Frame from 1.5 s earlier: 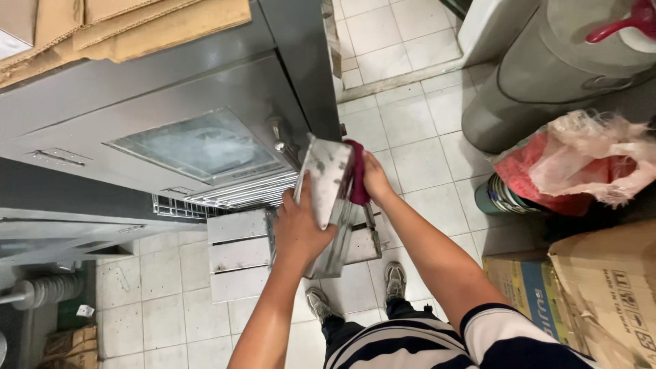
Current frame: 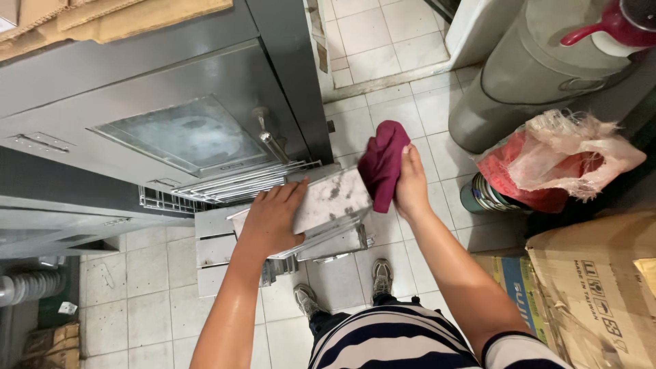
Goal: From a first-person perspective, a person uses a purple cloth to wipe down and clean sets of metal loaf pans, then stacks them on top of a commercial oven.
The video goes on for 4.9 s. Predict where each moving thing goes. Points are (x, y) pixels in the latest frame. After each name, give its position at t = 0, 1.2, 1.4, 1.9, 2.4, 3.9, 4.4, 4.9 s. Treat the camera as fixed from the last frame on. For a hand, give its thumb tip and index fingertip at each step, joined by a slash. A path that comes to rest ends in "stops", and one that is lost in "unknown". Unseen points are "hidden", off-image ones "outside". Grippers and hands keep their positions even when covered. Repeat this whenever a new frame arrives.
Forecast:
purple cloth: (384, 164) (349, 218) (338, 224) (316, 212) (308, 196) (321, 188) (342, 202) (358, 207)
set of joined metal loaf pans: (308, 213) (317, 204) (306, 209) (300, 208) (300, 210) (294, 211) (298, 211) (300, 212)
left hand: (300, 246)/(307, 190) (299, 228)/(314, 207) (312, 219)/(293, 197) (300, 221)/(278, 198) (304, 232)/(269, 200) (308, 234)/(274, 198) (301, 234)/(269, 200) (301, 236)/(271, 203)
right hand: (403, 152)/(396, 144) (348, 216)/(346, 199) (339, 228)/(339, 206) (316, 211)/(314, 188) (311, 192)/(308, 176) (322, 178)/(322, 167) (341, 194)/(343, 192) (360, 204)/(354, 203)

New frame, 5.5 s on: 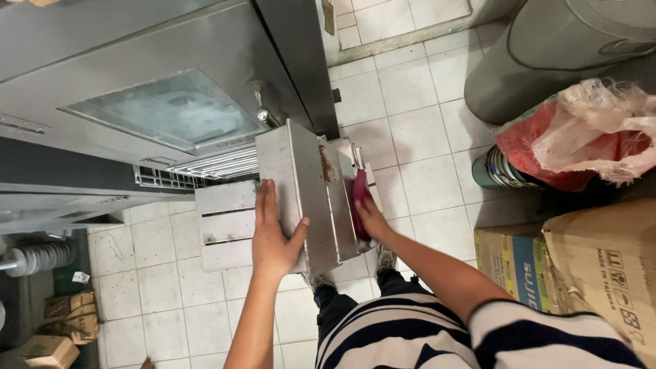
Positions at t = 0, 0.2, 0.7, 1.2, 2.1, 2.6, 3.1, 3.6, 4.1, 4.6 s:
purple cloth: (360, 202) (350, 167) (308, 136) (361, 131) (376, 169) (371, 202) (398, 176) (398, 186) (387, 196) (398, 179)
set of joined metal loaf pans: (304, 197) (306, 196) (302, 197) (332, 185) (311, 202) (298, 201) (319, 179) (335, 168) stops
left hand: (306, 226)/(271, 185) (311, 227)/(275, 185) (318, 225)/(283, 181) (343, 220)/(310, 152) (312, 236)/(320, 175) (309, 222)/(306, 167) (333, 207)/(334, 146) (347, 194)/(353, 138) (346, 191)/(352, 134) (351, 190)/(357, 136)
right hand: (348, 204)/(356, 203) (345, 162)/(349, 166) (315, 155)/(312, 136) (373, 116)/(363, 120) (383, 184)/(378, 167) (376, 197)/(369, 192) (403, 170)/(398, 163) (399, 172)/(390, 167) (393, 174)/(387, 167) (399, 158)/(390, 159)

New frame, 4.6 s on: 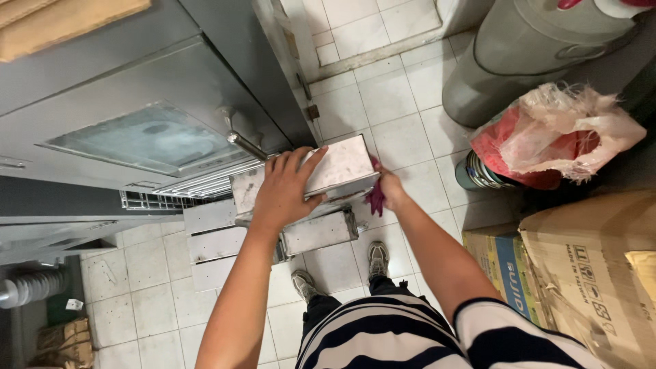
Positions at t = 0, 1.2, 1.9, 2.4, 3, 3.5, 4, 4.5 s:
purple cloth: (375, 191) (302, 154) (394, 177) (406, 237) (348, 263) (355, 242) (328, 237) (302, 158)
set of joined metal loaf pans: (308, 181) (291, 191) (312, 198) (320, 201) (299, 196) (291, 182) (277, 181) (275, 181)
left hand: (323, 206)/(325, 155) (271, 223)/(236, 159) (262, 225)/(269, 170) (252, 195)/(288, 145) (276, 154)/(302, 142) (283, 186)/(280, 149) (294, 209)/(259, 171) (289, 208)/(248, 175)
right hand: (375, 171)/(366, 172) (293, 186)/(294, 174) (395, 161)/(394, 174) (420, 203)/(406, 218) (358, 246)/(351, 242) (364, 229)/(359, 220) (331, 214)/(326, 208) (297, 168)/(302, 153)

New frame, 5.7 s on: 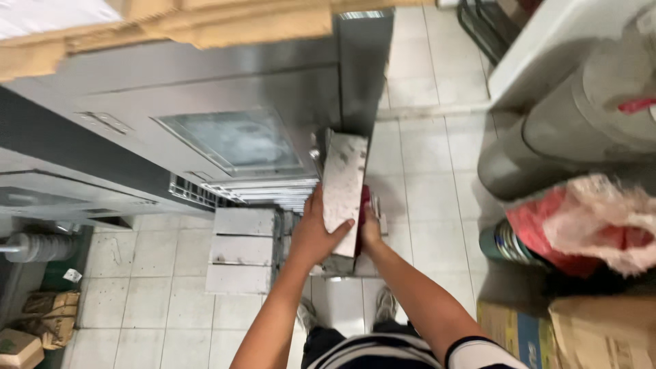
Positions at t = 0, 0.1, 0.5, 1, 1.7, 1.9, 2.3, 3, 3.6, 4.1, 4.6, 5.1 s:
purple cloth: (364, 213) (363, 205) (365, 236) (368, 231) (361, 251) (360, 244) (363, 199) (363, 196) (370, 162) (342, 145) (340, 160) (354, 150)
set of joined metal loaf pans: (342, 200) (339, 193) (343, 202) (342, 203) (346, 199) (344, 201) (342, 196) (341, 195) (340, 197) (340, 207) (339, 215) (342, 212)
left hand: (354, 226)/(320, 187) (352, 225)/(318, 186) (355, 226)/(321, 189) (356, 224)/(322, 188) (354, 231)/(322, 190) (353, 228)/(320, 189) (353, 226)/(317, 187) (352, 226)/(319, 188) (352, 228)/(319, 190) (354, 228)/(319, 189) (357, 234)/(321, 190) (372, 239)/(324, 189)
right hand: (362, 199)/(353, 204) (367, 188)/(356, 191) (368, 222)/(356, 213) (368, 222)/(353, 217) (357, 238)/(357, 240) (358, 228)/(353, 231) (366, 187)/(364, 189) (362, 198)/(361, 191) (378, 166)/(375, 156) (336, 160)/(338, 147) (340, 172)/(338, 162) (363, 140)/(358, 133)

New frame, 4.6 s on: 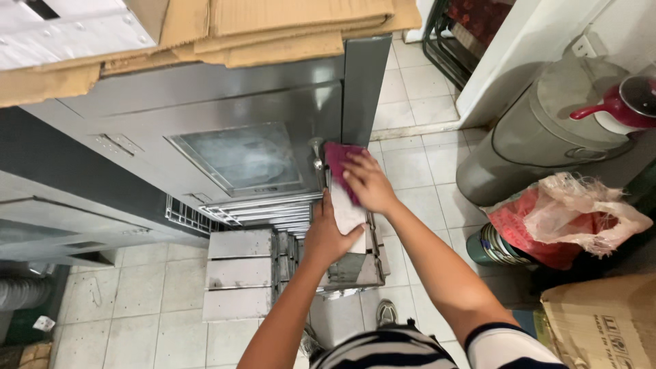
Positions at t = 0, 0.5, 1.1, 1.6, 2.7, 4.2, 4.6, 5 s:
purple cloth: (343, 167) (355, 158) (435, 200) (428, 232) (398, 256) (407, 203) (403, 201) (412, 207)
set of joined metal loaf pans: (346, 217) (349, 214) (381, 218) (368, 238) (342, 231) stops
left hand: (366, 233)/(327, 196) (379, 237)/(330, 194) (374, 244)/(363, 178) (339, 267)/(359, 212) (348, 250)/(343, 199) (351, 253)/(345, 201) (349, 258)/(345, 206) (345, 255)/(352, 207)
right hand: (345, 177)/(341, 169) (364, 148)/(357, 143) (459, 182)/(442, 183) (435, 227)/(432, 220) (401, 234)/(396, 227) (409, 212)/(406, 199) (409, 201)/(407, 191) (421, 208)/(417, 196)

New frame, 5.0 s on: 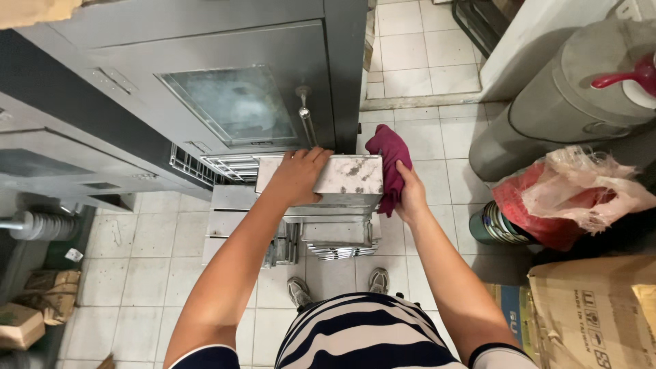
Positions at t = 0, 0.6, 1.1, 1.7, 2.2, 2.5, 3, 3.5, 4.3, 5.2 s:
purple cloth: (391, 166) (387, 185) (398, 188) (399, 199) (394, 199) (366, 190) (338, 179) (338, 196) (342, 151) (336, 193)
set of joined metal loaf pans: (322, 182) (325, 182) (322, 183) (327, 189) (325, 169) (323, 165) (320, 166) (321, 160) (321, 163) (318, 157)
left hand: (318, 206)/(329, 160) (335, 207)/(349, 161) (328, 205)/(349, 162) (303, 210)/(343, 196) (316, 195)/(340, 200) (297, 187)/(328, 168) (319, 181)/(297, 156) (331, 191)/(299, 148) (329, 193)/(297, 151) (324, 184)/(298, 149)
right hand: (398, 166)/(397, 156) (387, 185)/(388, 173) (408, 182)/(410, 176) (413, 197)/(416, 192) (403, 197)/(407, 191) (366, 191)/(371, 185) (331, 195)/(339, 172) (337, 201)/(341, 184) (344, 138)/(351, 132) (333, 197)/(341, 179)

